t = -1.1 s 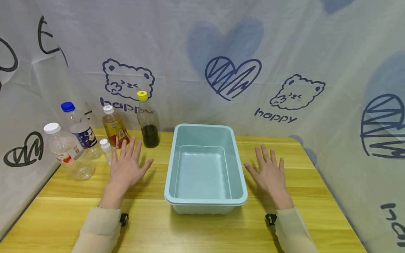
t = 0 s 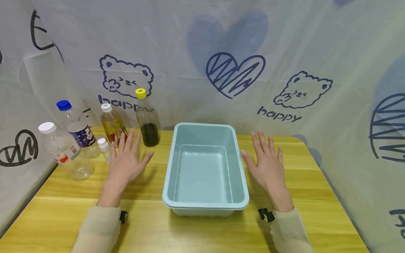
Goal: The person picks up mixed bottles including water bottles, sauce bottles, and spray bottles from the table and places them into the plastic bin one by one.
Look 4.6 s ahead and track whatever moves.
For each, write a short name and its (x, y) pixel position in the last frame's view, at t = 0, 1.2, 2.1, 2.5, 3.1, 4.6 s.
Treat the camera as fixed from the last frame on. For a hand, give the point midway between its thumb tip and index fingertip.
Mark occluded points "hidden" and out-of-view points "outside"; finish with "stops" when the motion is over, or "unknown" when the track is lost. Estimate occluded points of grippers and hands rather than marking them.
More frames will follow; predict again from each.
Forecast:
yellow-capped dark sauce bottle: (147, 119) (147, 119) (147, 119) (147, 119) (147, 118) (149, 128)
left hand: (148, 141) (141, 112) (144, 108) (147, 110) (147, 112) (150, 121)
right hand: (244, 141) (234, 150) (233, 150) unknown

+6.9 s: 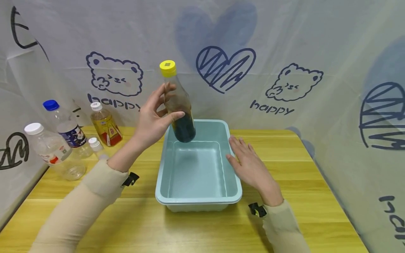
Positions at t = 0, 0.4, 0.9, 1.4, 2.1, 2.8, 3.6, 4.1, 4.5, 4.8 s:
yellow-capped dark sauce bottle: (178, 104) (192, 115) (200, 121) (204, 127) (207, 135) stops
left hand: (178, 100) (193, 109) (201, 115) (204, 122) (207, 128) (209, 128) (200, 118) (179, 116) (157, 119) (141, 123)

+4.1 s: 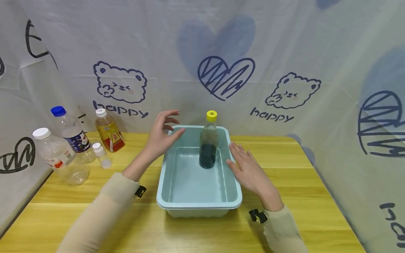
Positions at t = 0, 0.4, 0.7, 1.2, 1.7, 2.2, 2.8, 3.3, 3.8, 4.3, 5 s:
small clear white-capped bottle: (102, 155) (102, 155) (102, 155) (102, 155) (102, 155) (102, 155) (100, 154) (100, 154) (101, 152) (103, 149) (111, 144)
left hand: (181, 121) (159, 124) (144, 128) (115, 129) (102, 135) (101, 143) (101, 145) (101, 145) (102, 143) (103, 139) (109, 133)

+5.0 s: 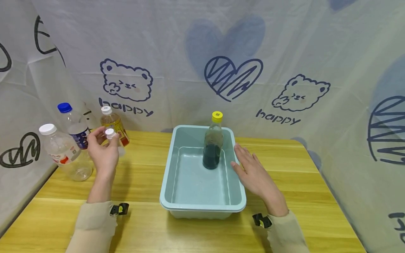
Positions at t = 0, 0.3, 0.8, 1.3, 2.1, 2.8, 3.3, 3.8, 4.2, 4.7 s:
small clear white-capped bottle: (116, 142) (120, 140) (129, 137) (141, 134) (163, 131) (185, 137) (193, 143) (195, 145) (196, 149) (195, 155)
left hand: (114, 131) (119, 128) (129, 124) (141, 120) (161, 118) (184, 126) (194, 134) (197, 138) (197, 141) (196, 147)

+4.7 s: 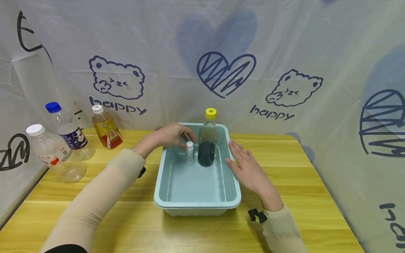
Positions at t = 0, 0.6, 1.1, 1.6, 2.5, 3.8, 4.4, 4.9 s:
left hand: (191, 145) (191, 145) (192, 143) (191, 141) (153, 117) (103, 118) stops

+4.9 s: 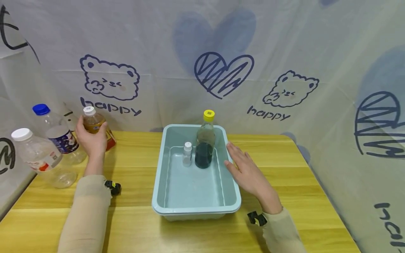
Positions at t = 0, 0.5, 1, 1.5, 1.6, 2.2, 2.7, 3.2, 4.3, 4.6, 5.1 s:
bottle with yellow and red label: (99, 129) (99, 128) (104, 126) (115, 123) (118, 121) (128, 116) (135, 117) (152, 124) (188, 147) (193, 152) (200, 157)
left hand: (97, 119) (98, 119) (103, 115) (111, 112) (114, 111) (123, 106) (129, 107) (145, 115) (185, 138) (192, 143) (199, 147)

